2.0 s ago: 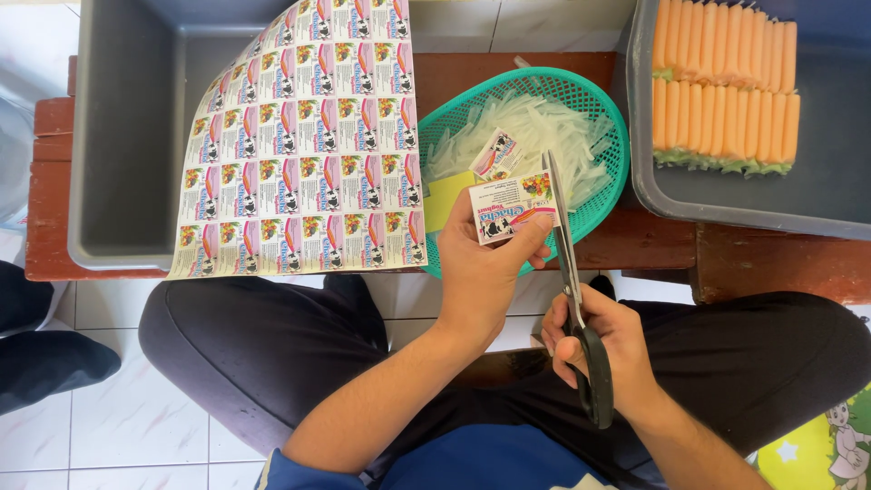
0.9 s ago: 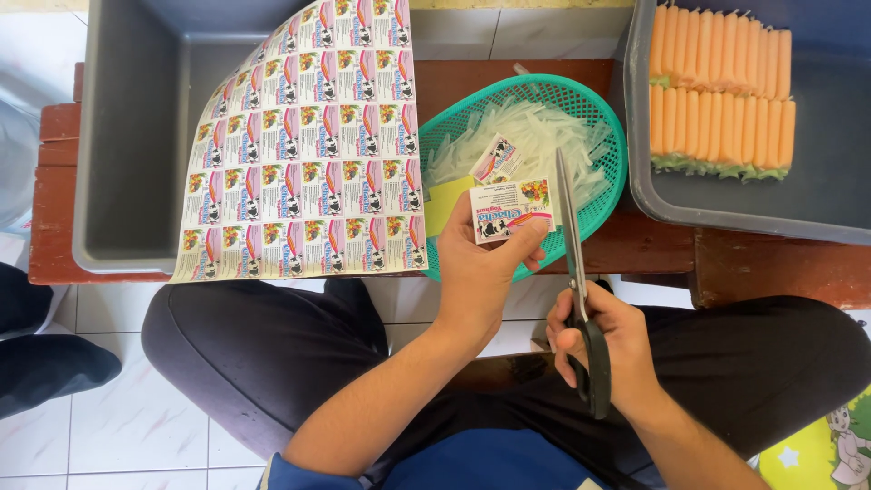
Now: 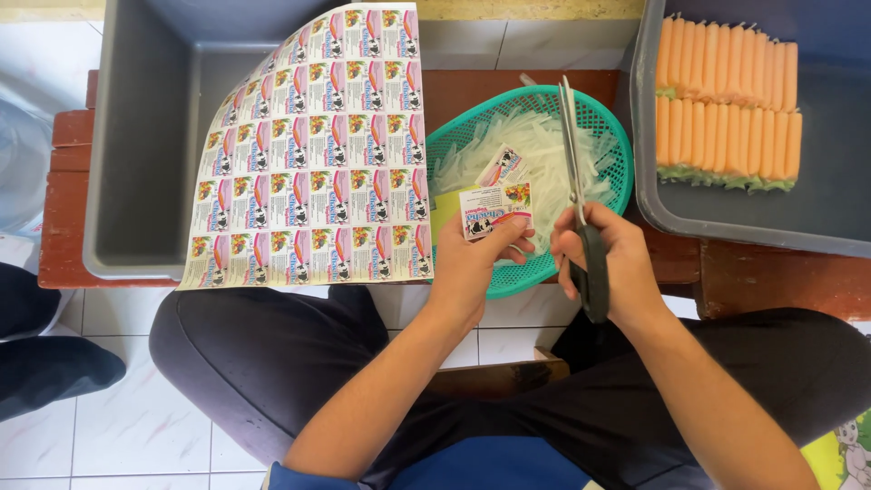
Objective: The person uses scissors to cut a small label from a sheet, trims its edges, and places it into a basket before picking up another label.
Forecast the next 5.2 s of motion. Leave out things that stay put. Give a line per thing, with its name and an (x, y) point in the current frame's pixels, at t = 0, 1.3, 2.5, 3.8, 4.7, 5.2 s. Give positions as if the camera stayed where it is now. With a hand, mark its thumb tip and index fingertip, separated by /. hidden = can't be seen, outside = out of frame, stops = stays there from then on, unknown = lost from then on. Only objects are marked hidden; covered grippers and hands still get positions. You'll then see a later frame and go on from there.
black-handled scissors: (581, 218) (584, 205) (555, 278) stops
small printed yoghurt label: (497, 211) (514, 212) (492, 160) (495, 167) stops
left hand: (520, 220)/(517, 210) (538, 237)/(538, 237) (523, 190)/(526, 190) (526, 198)/(526, 197) stops
right hand: (564, 233)/(557, 229) (552, 231)/(560, 218) (563, 337)/(536, 303) (555, 335)/(536, 299) (559, 326)/(536, 297) (556, 326)/(536, 299)

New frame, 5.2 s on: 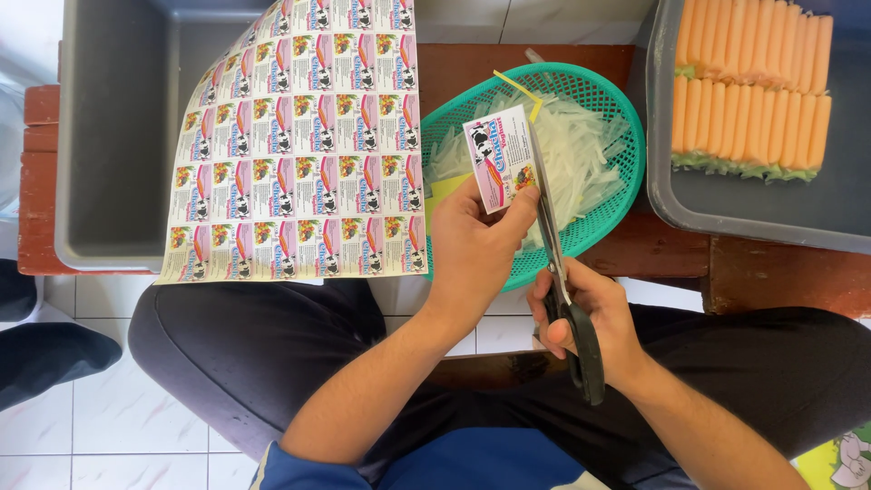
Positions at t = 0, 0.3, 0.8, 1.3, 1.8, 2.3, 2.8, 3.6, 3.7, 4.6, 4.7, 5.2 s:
black-handled scissors: (559, 275) (559, 275) (555, 270) (602, 233) (624, 205) (604, 197) (548, 185) (551, 254) (554, 261) (547, 167) (549, 152) (552, 150)
small printed yoghurt label: (502, 158) (502, 158) (498, 158) (512, 166) (537, 204) (534, 201) (489, 201) (494, 262) (499, 268) (493, 173) (496, 162) (498, 156)
green plastic basket of wrappers: (529, 173) (529, 173) (529, 173) (529, 173) (529, 173) (529, 173) (529, 173) (529, 173) (529, 173) (530, 102) (526, 85) (521, 63)
left hand: (532, 192)/(533, 192) (531, 191)/(534, 193) (531, 188)/(530, 192) (539, 197)/(539, 205) (553, 236)/(555, 229) (520, 218)/(524, 220) (486, 226)/(467, 207) (499, 269)/(495, 261) (503, 279)/(500, 276) (495, 175)/(501, 181) (498, 163)/(502, 167) (495, 163)/(499, 163)
right hand: (560, 333)/(540, 298) (559, 332)/(540, 298) (547, 320)/(538, 296) (557, 269)/(572, 247) (572, 231)/(588, 216) (558, 222)/(572, 208) (520, 214)/(532, 195) (523, 272)/(533, 259) (525, 286)/(535, 273) (522, 190)/(537, 181) (522, 174)/(538, 164) (521, 164)/(536, 158)

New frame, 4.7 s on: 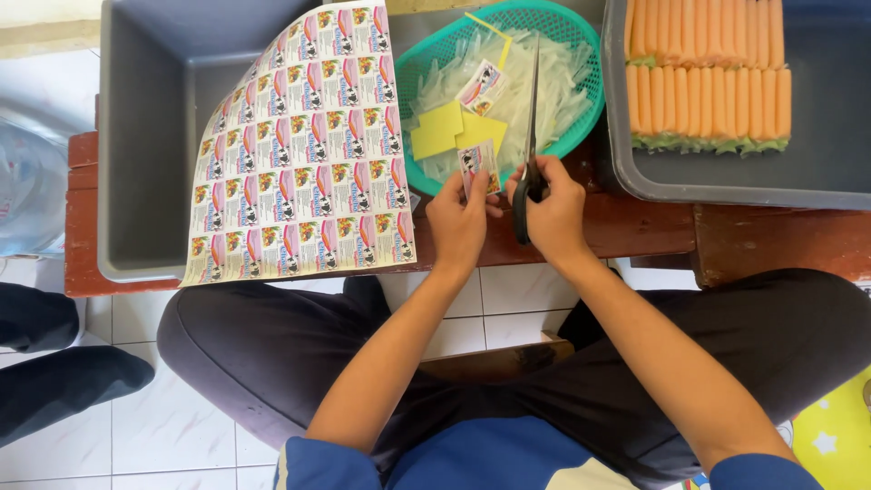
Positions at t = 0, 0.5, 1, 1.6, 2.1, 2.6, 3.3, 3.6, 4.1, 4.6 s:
black-handled scissors: (531, 157) (533, 155) (481, 210) (450, 219) (483, 199) (534, 81) (506, 81) (520, 87) (545, 153) (582, 152)
small printed yoghurt label: (479, 169) (480, 163) (436, 227) (417, 223) stops
small printed yoghurt label: (483, 132) (483, 132) (483, 132) (483, 132) (483, 132) (483, 132) (467, 100) (478, 108) (488, 150) (507, 167)
green plastic basket of wrappers: (498, 98) (496, 80) stops
left hand: (484, 171)/(490, 175) (482, 171)/(487, 172) (436, 232)/(447, 240) (418, 237)/(418, 228) (456, 233)/(469, 240) (498, 148)/(485, 135) (489, 132)/(499, 130) (484, 126)/(493, 131) (496, 160)/(505, 173) (514, 186)/(519, 184)
right hand: (508, 180)/(522, 169) (506, 170)/(519, 163) (467, 231)/(477, 222) (443, 239)/(452, 223) (469, 224)/(478, 213) (507, 109)/(521, 98) (499, 99)/(510, 90) (517, 108)/(521, 96) (524, 177)/(535, 159) (550, 176)/(559, 165)

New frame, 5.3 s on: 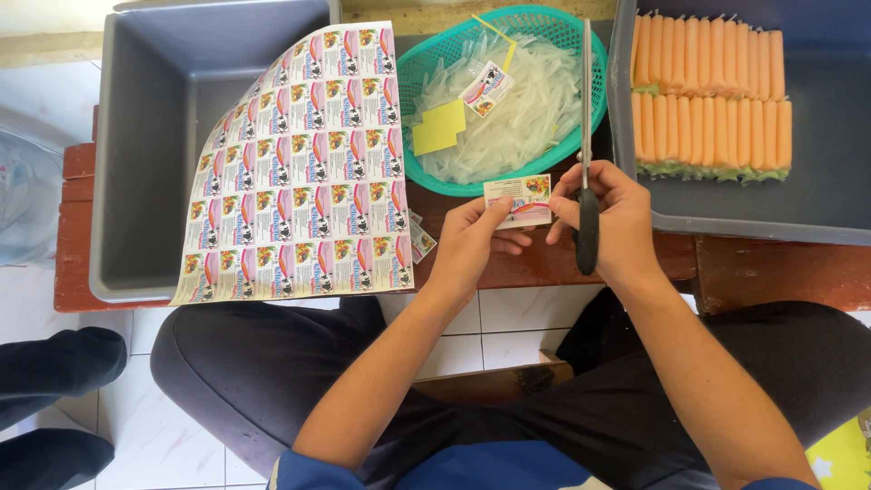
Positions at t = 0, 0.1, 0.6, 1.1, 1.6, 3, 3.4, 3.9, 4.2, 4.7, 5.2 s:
black-handled scissors: (587, 170) (589, 170) (573, 174) (577, 173) (531, 259) (539, 275) stops
small printed yoghurt label: (519, 201) (520, 203) (524, 197) (515, 194) (465, 161) (482, 178) stops
left hand: (508, 199)/(526, 204) (508, 201)/(523, 207) (518, 208)/(513, 205) (522, 210)/(524, 199) (483, 180)/(472, 166) (507, 201)/(482, 182) stops
right hand: (553, 197)/(563, 180) (555, 195)/(565, 179) (542, 201)/(550, 186) (548, 200)/(558, 190) (518, 290)/(522, 279) (544, 312)/(528, 290) (545, 314)/(533, 294) (544, 314)/(534, 296) (546, 314)/(537, 298) stops

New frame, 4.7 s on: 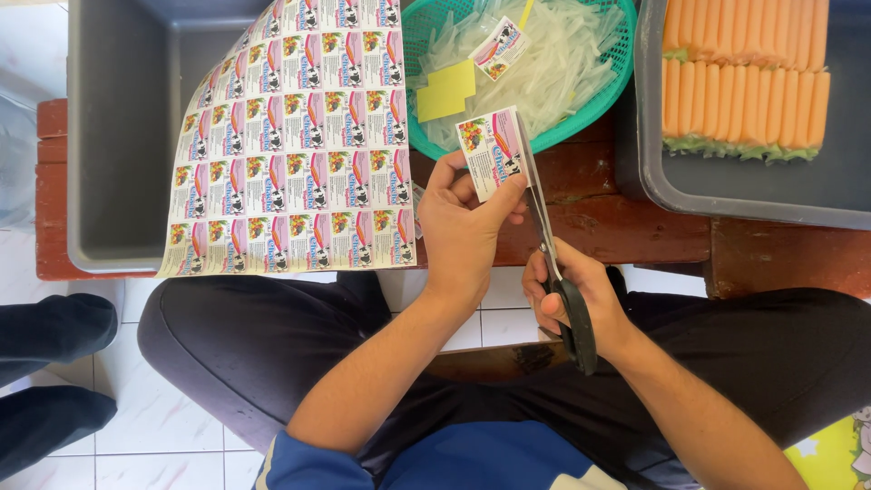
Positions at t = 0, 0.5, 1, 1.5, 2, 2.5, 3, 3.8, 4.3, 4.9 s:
left hand: (520, 178)/(492, 155) (520, 179)/(494, 156) (519, 179)/(497, 159) (520, 181)/(498, 161) (518, 180)/(498, 160) (518, 180)/(499, 159) (516, 178)/(497, 159) (499, 160)/(505, 161) stops
right hand: (553, 301)/(545, 283) (553, 301)/(547, 285) (553, 300)/(546, 286) (552, 298)/(544, 285) (551, 295)/(546, 285) (551, 295)/(544, 284) (547, 295)/(542, 285) (538, 299)/(538, 287) stops

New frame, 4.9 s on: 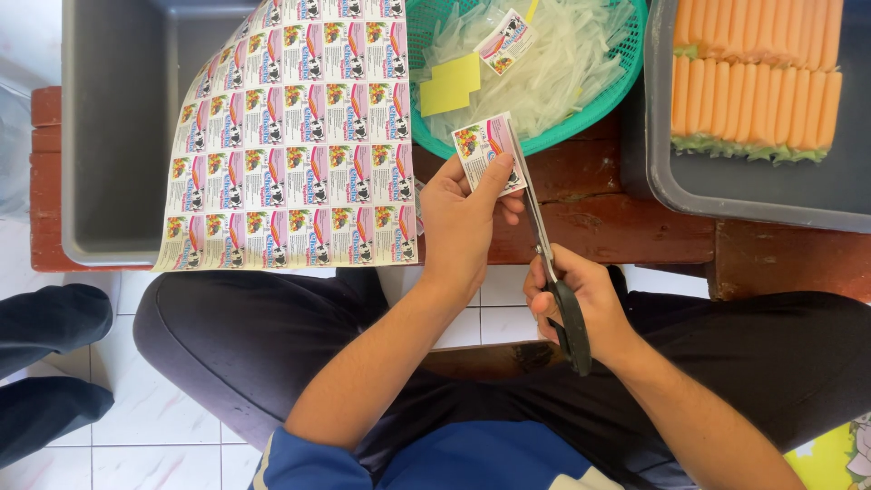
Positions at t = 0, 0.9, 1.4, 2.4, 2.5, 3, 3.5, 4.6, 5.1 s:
small printed yoghurt label: (489, 157) (490, 156) (489, 157) (494, 161) (495, 162) (491, 166) (484, 171) stops
left hand: (506, 157)/(509, 158) (505, 158)/(507, 160) (505, 158)/(506, 162) (511, 162)/(511, 160) (510, 163)/(511, 161) (487, 144)/(501, 154) (497, 150)/(502, 152) stops

